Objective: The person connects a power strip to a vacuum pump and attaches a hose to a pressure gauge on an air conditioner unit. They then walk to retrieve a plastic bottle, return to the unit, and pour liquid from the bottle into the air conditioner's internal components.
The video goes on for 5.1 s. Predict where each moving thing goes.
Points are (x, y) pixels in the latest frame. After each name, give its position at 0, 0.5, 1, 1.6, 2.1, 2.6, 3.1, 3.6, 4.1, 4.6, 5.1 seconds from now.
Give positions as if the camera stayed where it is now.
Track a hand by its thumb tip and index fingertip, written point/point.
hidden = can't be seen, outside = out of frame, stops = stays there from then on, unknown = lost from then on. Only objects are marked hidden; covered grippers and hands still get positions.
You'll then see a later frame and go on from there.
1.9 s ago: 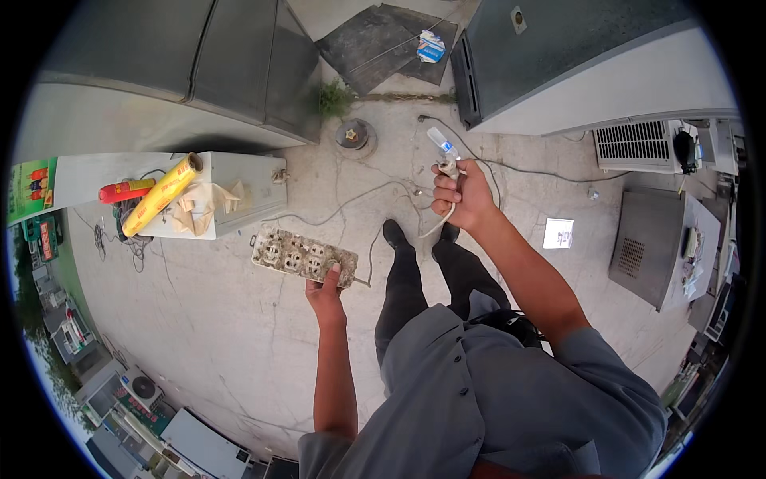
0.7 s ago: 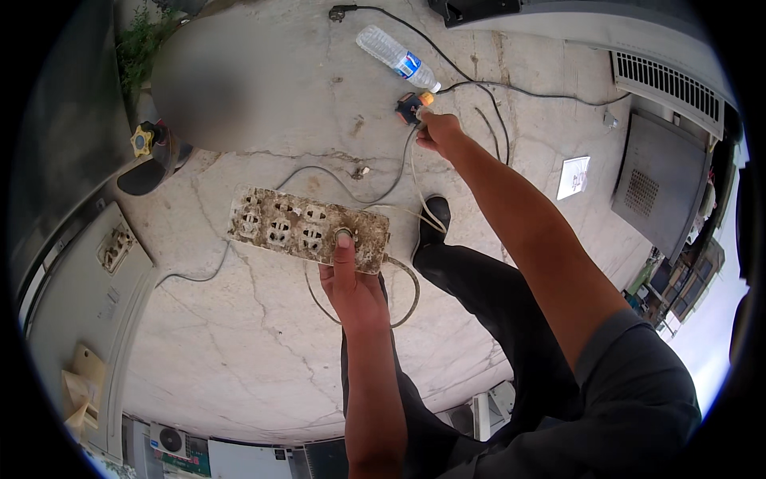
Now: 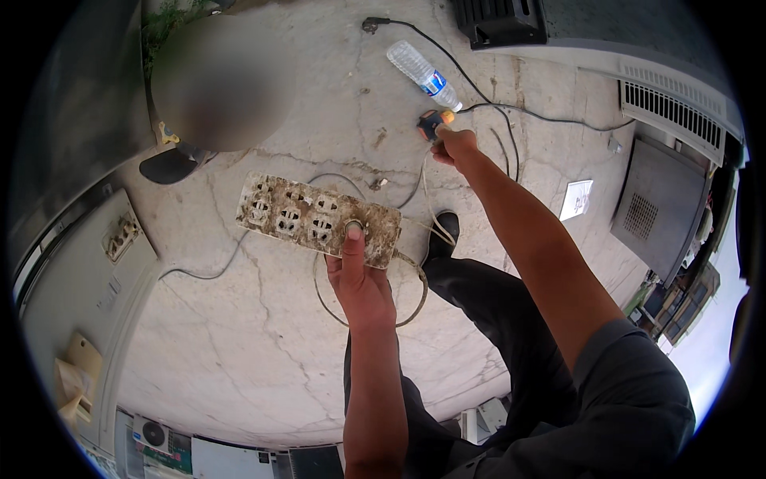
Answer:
dirty white power strip: (318, 220) (316, 202) (294, 241) outside outside outside (114, 459) (99, 369) (90, 341) stops
white plug with cord: (442, 129) (435, 129) (434, 125) (433, 149) (433, 149) (433, 149) hidden hidden hidden hidden hidden
left hand: (355, 234)/(345, 216) (354, 215)/(348, 204) (340, 265)/(337, 240) outside outside outside (130, 471)/(127, 459) (144, 450)/(142, 444) (125, 435)/(119, 430) (103, 433)/(101, 427) unknown
right hand: (436, 127)/(437, 139) (436, 128)/(434, 133) (429, 134)/(434, 146) outside outside unknown

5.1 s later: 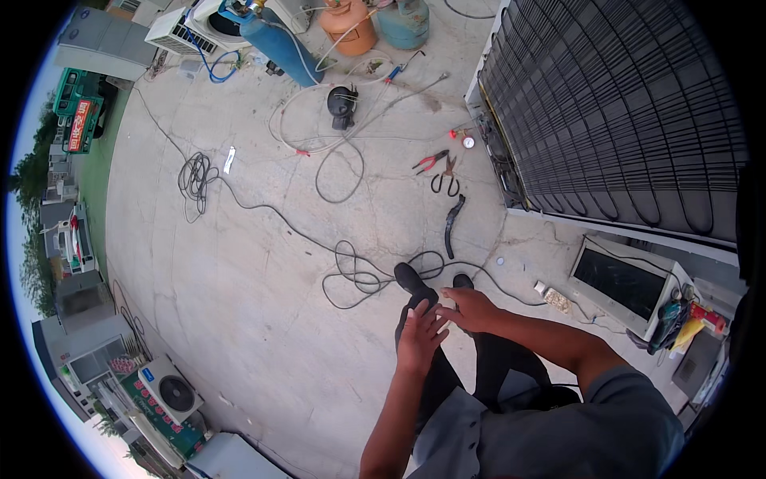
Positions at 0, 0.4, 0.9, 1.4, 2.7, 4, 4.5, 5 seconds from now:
black compressor pump: (342, 104) (342, 104) (342, 104) (341, 105) (477, 258) (486, 245) stops
grey power cord with plug: (335, 201) (335, 201) (335, 201) (335, 201) (335, 201) (357, 186) (366, 178) (412, 174)
left hand: (409, 312)/(432, 304) (341, 247)/(364, 249) (314, 210)/(343, 205) (323, 198)/(352, 193) (368, 255)/(381, 268) (374, 173)/(365, 166) (358, 170)/(357, 168) (361, 159)/(371, 157)
right hand: (441, 314)/(443, 296) (414, 188)/(423, 193) (367, 120)/(369, 114) (355, 114)/(364, 116) (478, 272)/(477, 280) (500, 240)/(509, 236) (459, 190)/(463, 193) (483, 174)/(471, 171)

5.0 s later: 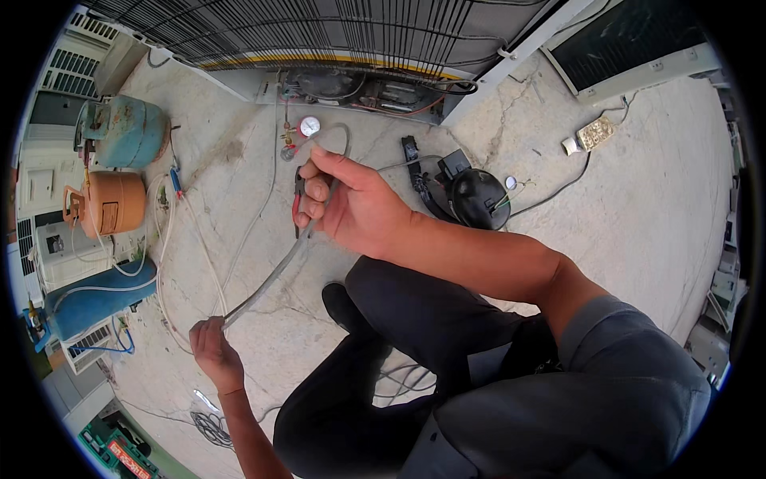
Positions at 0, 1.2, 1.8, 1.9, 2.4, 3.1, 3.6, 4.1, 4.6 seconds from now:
grey power cord with plug: (273, 275) (509, 298) (518, 295) (518, 294) (522, 288) (511, 255) (524, 260) (533, 241) (533, 241)
left hand: (220, 331)/(220, 318) (487, 297)/(499, 289) (497, 295)/(505, 284) (497, 294)/(504, 284) (506, 283)/(512, 275) (501, 291)/(503, 272) (413, 278)/(415, 261) (416, 293)/(422, 274) (329, 276)/(333, 250)
right hand: (331, 141)/(309, 168) (595, 155)/(595, 158) (597, 152)/(599, 154) (596, 151)/(598, 154) (596, 148)/(599, 147) (595, 148)/(594, 146) (589, 161)/(588, 159) (579, 149)/(583, 144) (489, 244)/(488, 258)

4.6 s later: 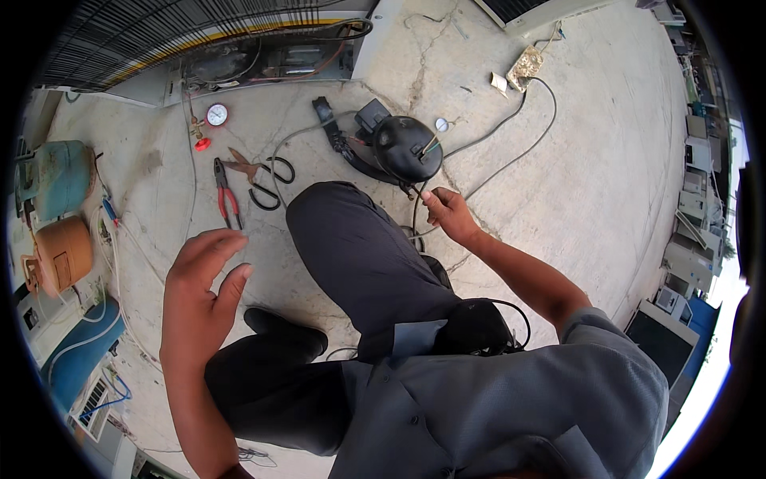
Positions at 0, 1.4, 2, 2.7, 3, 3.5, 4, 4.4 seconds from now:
clear yellowish hose: hidden (43, 313) (38, 286) (41, 269) (42, 268) (42, 272) (43, 272) (58, 307)
left hand: (247, 270)/(245, 241) (72, 252)/(73, 249) (36, 295)/(38, 296) (47, 267)/(45, 264) (46, 264)/(46, 260) (45, 265)/(44, 260) (45, 266)/(45, 264) (44, 269)/(44, 266)
right hand: (431, 195)/(434, 209) (318, 209)/(318, 216) (226, 109)/(236, 115) (270, 162)/(283, 171) (291, 185)/(303, 195) (324, 208)/(332, 218) (357, 213)/(364, 222) (308, 223)/(324, 222)

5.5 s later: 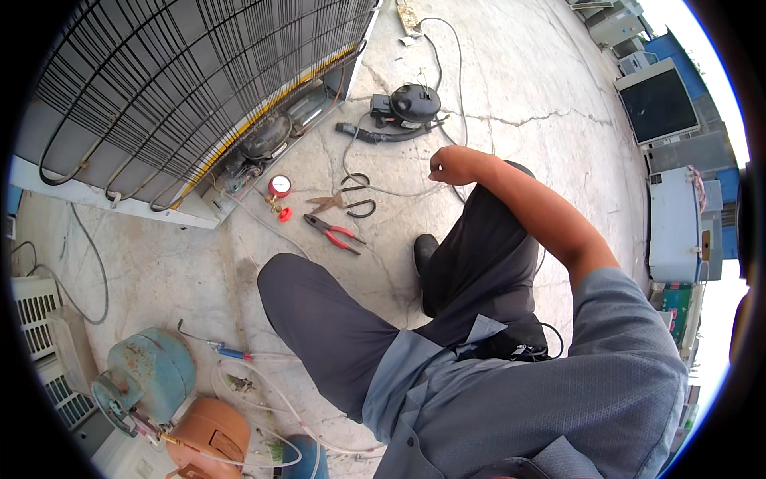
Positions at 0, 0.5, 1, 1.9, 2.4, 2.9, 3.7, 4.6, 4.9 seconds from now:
clear yellowish hose: hidden hidden hidden hidden (342, 329) (410, 164) (439, 173) (431, 104) (429, 89)
left hand: outside/(187, 476) outside/(194, 475) outside/(199, 476) outside (291, 340)/(263, 325) (428, 141)/(423, 139) (441, 227)/(423, 223) (453, 75)/(435, 66) (423, 83)/(414, 70)
right hand: (431, 178)/(437, 175) (402, 178)/(408, 174) (419, 163)/(425, 164) (461, 111)/(465, 125) (437, 108)/(435, 119) (460, 122)/(460, 125) (459, 122)/(459, 118) (443, 119)/(452, 124) (444, 121)/(450, 121)

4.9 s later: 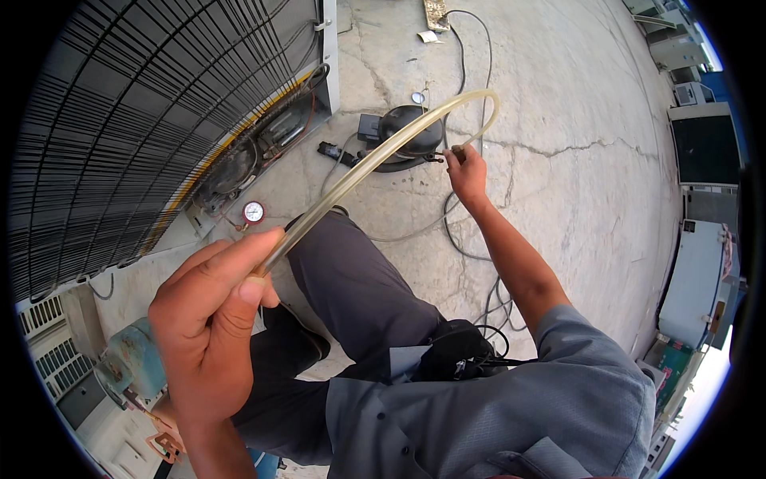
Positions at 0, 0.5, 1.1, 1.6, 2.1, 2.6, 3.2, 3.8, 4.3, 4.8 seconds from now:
clear yellowish hose: (401, 139) (401, 139) (389, 163) (367, 140) (355, 220) (348, 191) (355, 213) (366, 234) (355, 260) (338, 326)
left hand: (258, 278)/(266, 229) (252, 273)/(264, 222) (267, 251)/(269, 213) (255, 219)/(254, 201) (238, 235)/(237, 231) (204, 257)/(208, 256) (206, 252)/(210, 249) (226, 240)/(231, 241) (237, 239)/(242, 240) (237, 250)/(242, 246)
right hand: (445, 154)/(454, 152) (441, 154)/(453, 155) (440, 153)/(455, 160) (443, 150)/(459, 162) (443, 149)/(458, 159) (444, 149)/(455, 160) (443, 152)/(455, 162) (445, 152)/(455, 162) (454, 152)/(466, 160) (412, 179)/(426, 196)

